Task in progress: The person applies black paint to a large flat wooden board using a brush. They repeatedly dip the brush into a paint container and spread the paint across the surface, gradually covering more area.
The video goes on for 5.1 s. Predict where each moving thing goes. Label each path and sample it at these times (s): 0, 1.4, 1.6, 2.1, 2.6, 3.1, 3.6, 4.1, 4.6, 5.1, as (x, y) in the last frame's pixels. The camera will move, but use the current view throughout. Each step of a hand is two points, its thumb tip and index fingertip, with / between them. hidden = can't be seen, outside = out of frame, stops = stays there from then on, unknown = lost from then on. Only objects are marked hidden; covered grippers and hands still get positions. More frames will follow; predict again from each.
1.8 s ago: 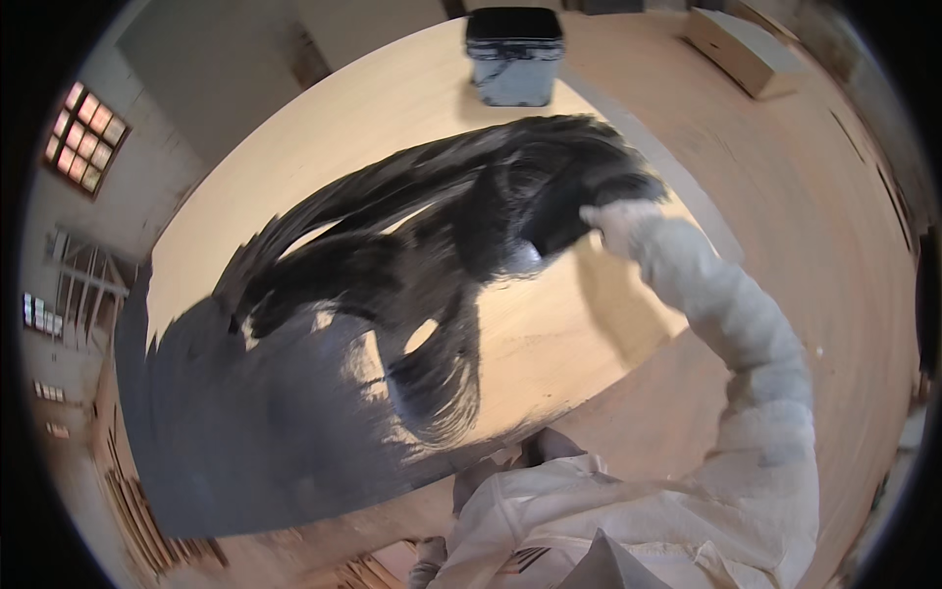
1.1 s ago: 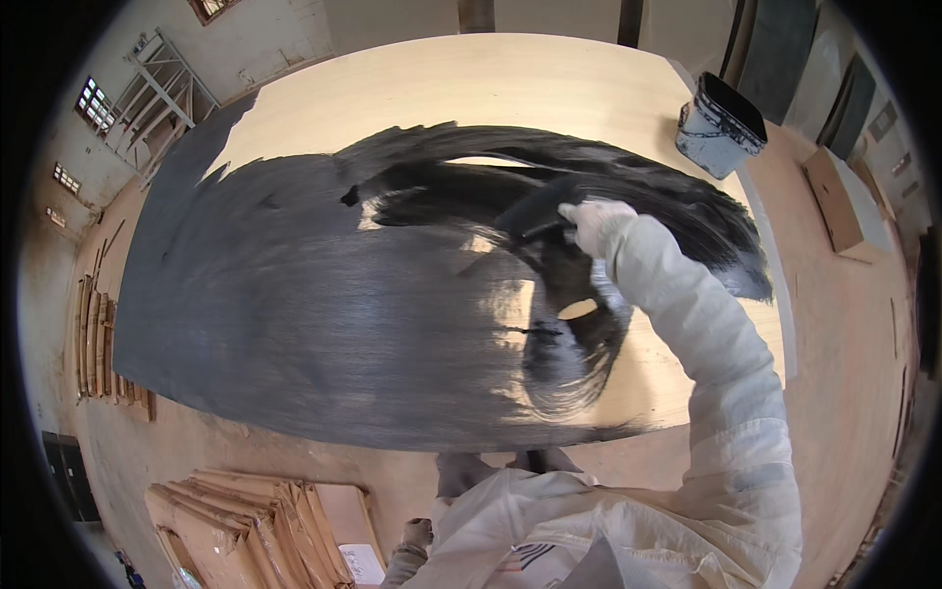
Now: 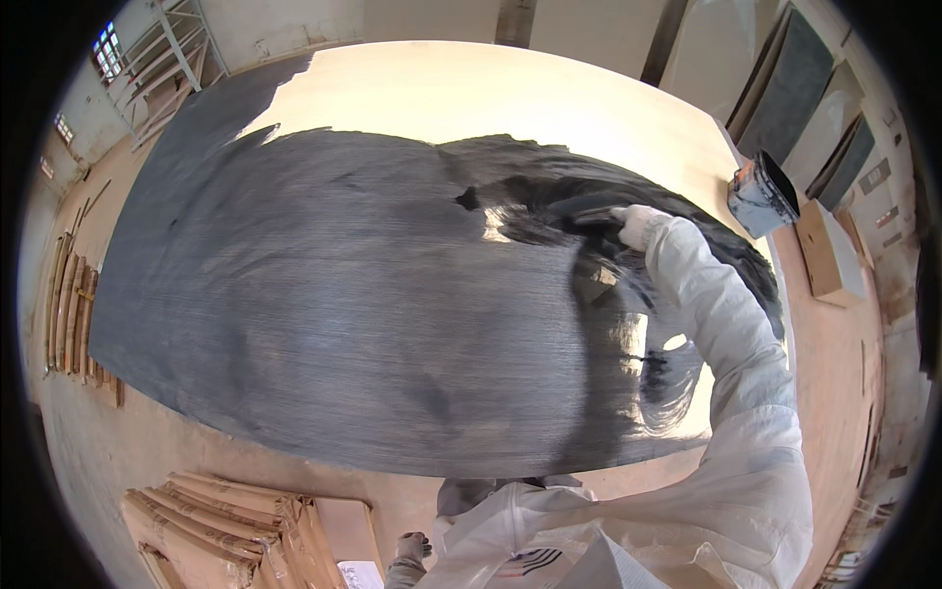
wide black paint brush: (592, 211) (496, 187) (533, 232) (641, 264) (614, 275) (635, 362) (617, 358) (642, 376) (688, 364) (671, 351)
left hand: (420, 530)/(423, 531) (431, 533)/(433, 533) (434, 532)/(437, 532) (462, 533)/(464, 534) (526, 556)/(528, 555) (545, 564)/(544, 563) (553, 570)/(552, 569) (595, 573)/(593, 570) (607, 568)/(607, 566) (609, 561)/(608, 559)
right hand: (626, 233)/(608, 208) (550, 202)/(524, 184) (597, 236)/(558, 223) (692, 270)/(661, 254) (670, 273)/(632, 267) (680, 346)/(652, 339) (666, 347)/(630, 343) (690, 358)/(653, 354) (721, 358)/(703, 338) (702, 333)/(691, 315)

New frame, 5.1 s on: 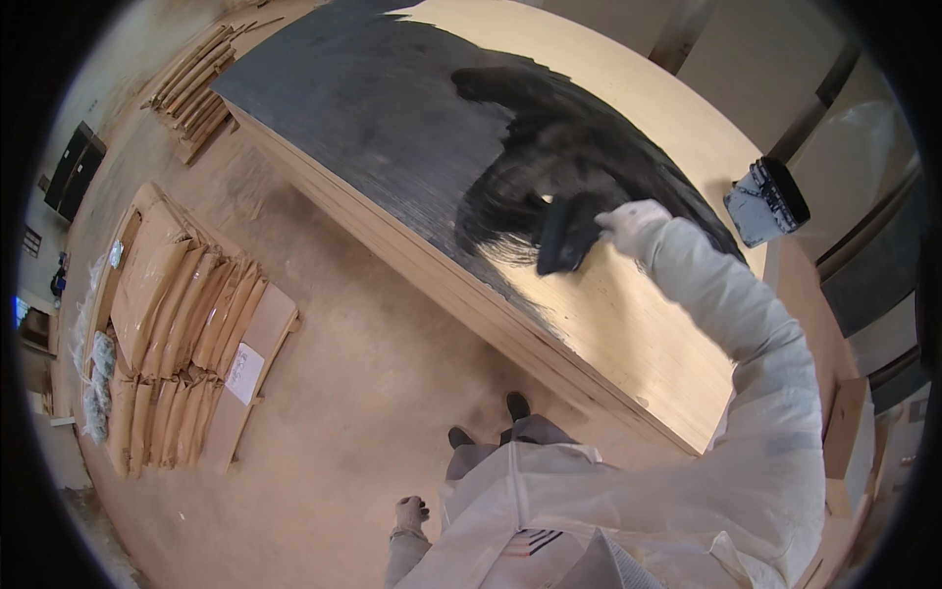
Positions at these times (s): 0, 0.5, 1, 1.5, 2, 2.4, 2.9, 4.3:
wide black paint brush: (570, 233) (569, 210) (540, 203) (511, 235) (487, 216) (540, 223) (566, 265) (573, 305)
left hand: (418, 497)/(421, 497) (439, 482)/(440, 482) (453, 498)/(453, 498) (470, 515)/(472, 516) (467, 514)/(470, 514) (479, 522)/(481, 521) (454, 515)/(458, 515) (455, 516)/(457, 516)
right hand: (608, 229)/(609, 218) (604, 214)/(603, 206) (573, 195)/(563, 180) (548, 216)/(527, 205) (513, 192)/(493, 181) (580, 210)/(560, 198) (604, 237)/(586, 222) (608, 284)/(588, 276)

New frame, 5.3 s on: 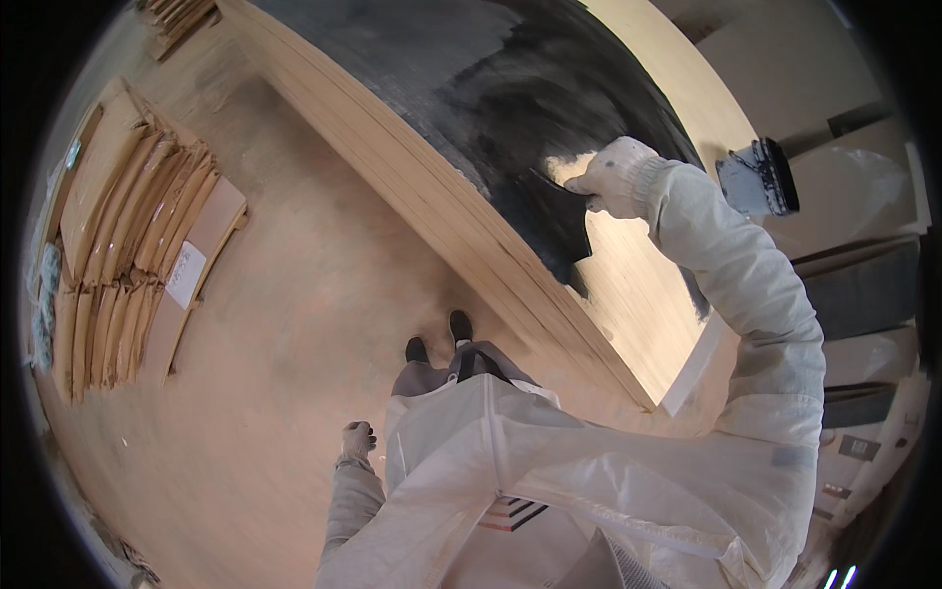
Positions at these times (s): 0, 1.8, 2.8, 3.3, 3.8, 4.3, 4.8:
wide black paint brush: (553, 206) (666, 243) (578, 196) (656, 168) (658, 154) (692, 245) (712, 253)
left hand: (365, 420)/(368, 421) (354, 385)/(357, 387) (542, 221)/(553, 192) (633, 143)/(639, 137) (641, 121)/(650, 125) (684, 203)/(692, 218) (713, 222)/(716, 233)
right hand: (599, 211)/(577, 189) (694, 275)/(696, 244) (617, 315)/(594, 288) (656, 381)/(666, 365) (649, 384)/(667, 368) (649, 381)/(669, 365) (628, 452)/(647, 443)

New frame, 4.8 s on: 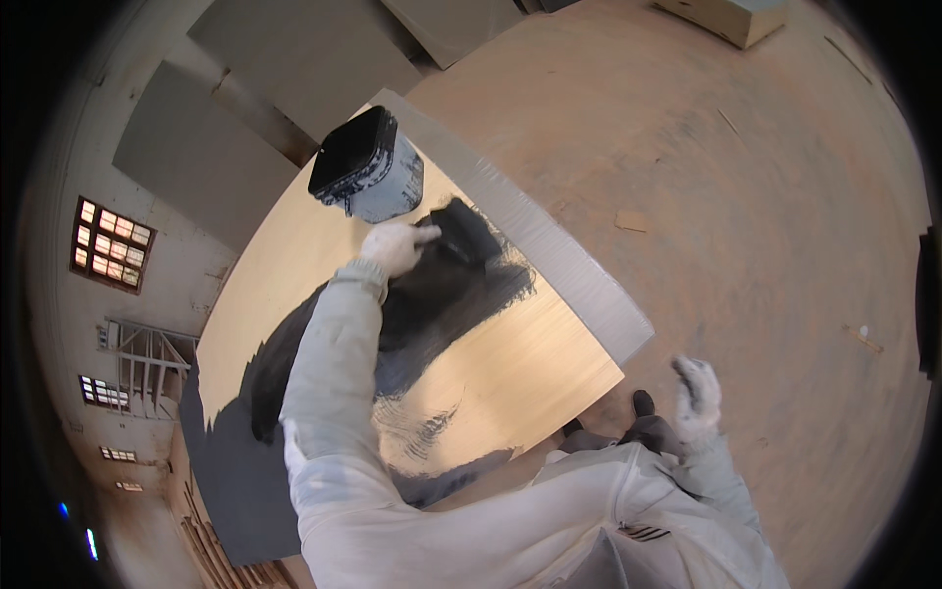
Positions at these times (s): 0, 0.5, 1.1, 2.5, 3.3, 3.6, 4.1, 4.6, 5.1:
wide black paint brush: (461, 234) (475, 248) (474, 242) (539, 317) (533, 308) (514, 288) (516, 296) (568, 356) (559, 342)
left hand: (420, 248)/(436, 232) (429, 256)/(449, 241) (430, 245)/(448, 231) (497, 335)/(512, 315) (484, 324)/(502, 299) (472, 305)/(489, 277) (477, 320)/(493, 293) (520, 374)/(533, 347) (519, 365)/(528, 336)
right hand: (686, 384)/(680, 362) (714, 406)/(713, 386) (707, 432)/(710, 412) (685, 440)/(686, 422) (703, 462)/(705, 449) (709, 465)/(712, 453) (710, 470)/(714, 457) (700, 458)/(702, 445) (700, 466)/(702, 453)

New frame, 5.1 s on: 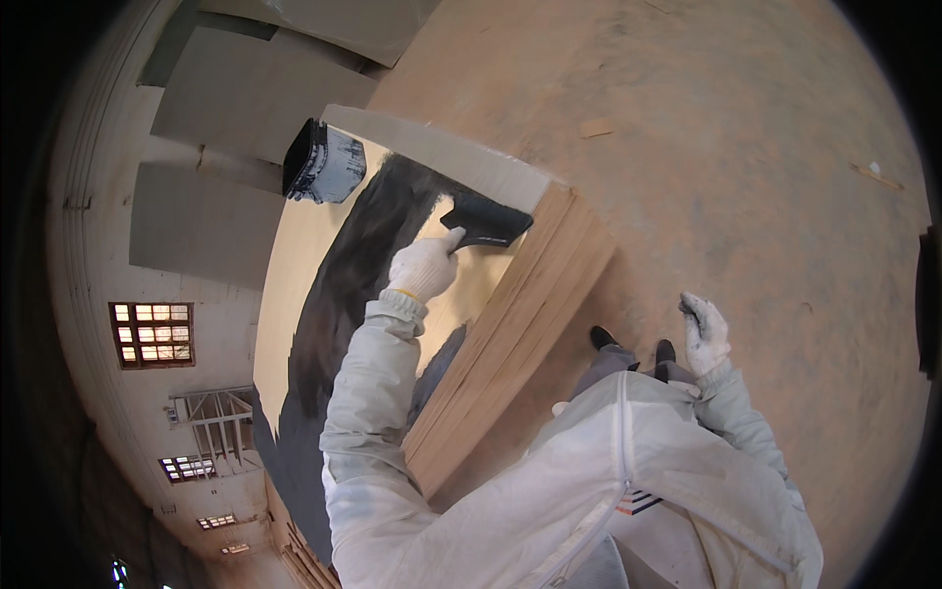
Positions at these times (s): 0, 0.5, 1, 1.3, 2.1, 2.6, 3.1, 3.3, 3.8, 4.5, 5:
wide black paint brush: (481, 224) (452, 229) (483, 234) (431, 219) (455, 241) (409, 272) (388, 291) (394, 279) (365, 270) (393, 233) (392, 196)
left hand: (449, 252)/(455, 228) (432, 262)/(436, 240) (451, 265)/(458, 244) (409, 253)/(414, 234) (420, 271)/(432, 250) (404, 306)/(401, 291) (383, 311)/(386, 310) (395, 297)/(396, 299) (360, 286)/(363, 293) (409, 220)/(403, 247) (420, 141)/(416, 160)
right hand: (691, 316)/(685, 298) (694, 319)/(688, 300) (679, 305)/(670, 289) (679, 302)/(671, 285) (658, 283)/(649, 263) (606, 223)/(591, 206) (617, 118)/(600, 110) (616, 80)/(599, 76) (571, 58)/(558, 60) (433, 122)/(429, 137) (413, 158)/(406, 178)

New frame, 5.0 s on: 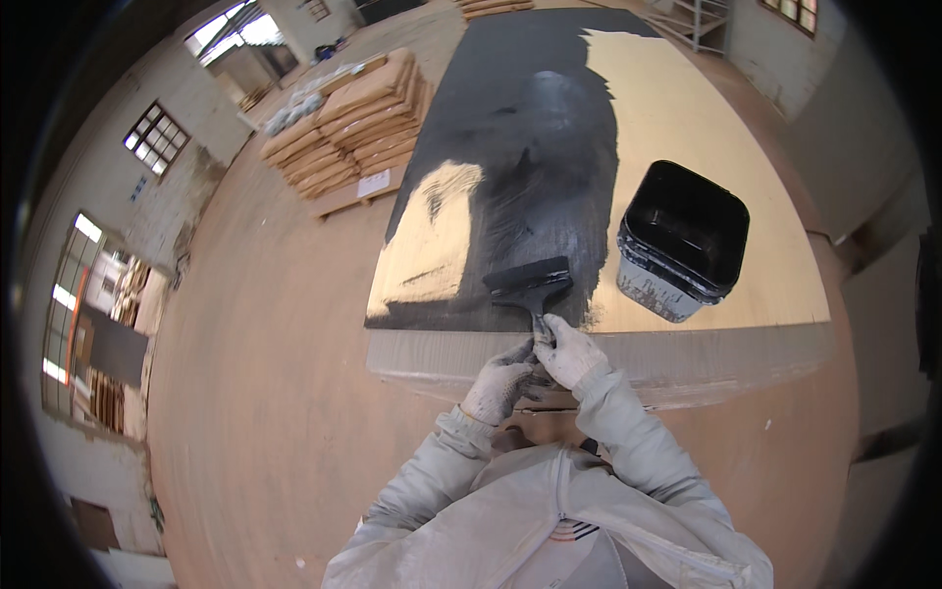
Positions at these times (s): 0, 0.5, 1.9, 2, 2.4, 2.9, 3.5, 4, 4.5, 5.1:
wide black paint brush: (530, 287) (531, 281) (669, 231) (673, 228) (705, 174) (740, 140) (783, 106) (790, 298) (642, 282) (658, 254)
square paint bucket: (680, 240) (680, 240) (677, 234) (681, 230) (710, 200) (730, 172) (730, 157) stops
left hand: (530, 365)/(542, 344) (556, 386)/(566, 378) (630, 237)/(637, 247) (636, 236)/(643, 245) (681, 197)/(687, 206) (713, 161)/(715, 171) (708, 140)/(700, 153) (527, 277)/(530, 270) (468, 383)/(476, 373) (484, 400)/(490, 392)
right hand: (538, 343)/(549, 319) (548, 309)/(556, 286) (720, 229)/(707, 226) (722, 220)/(711, 221) (747, 176)/(732, 176) (777, 157)/(764, 152) (818, 144)/(810, 124) (822, 324)/(816, 303) (693, 290)/(682, 268) (685, 278)/(684, 264)

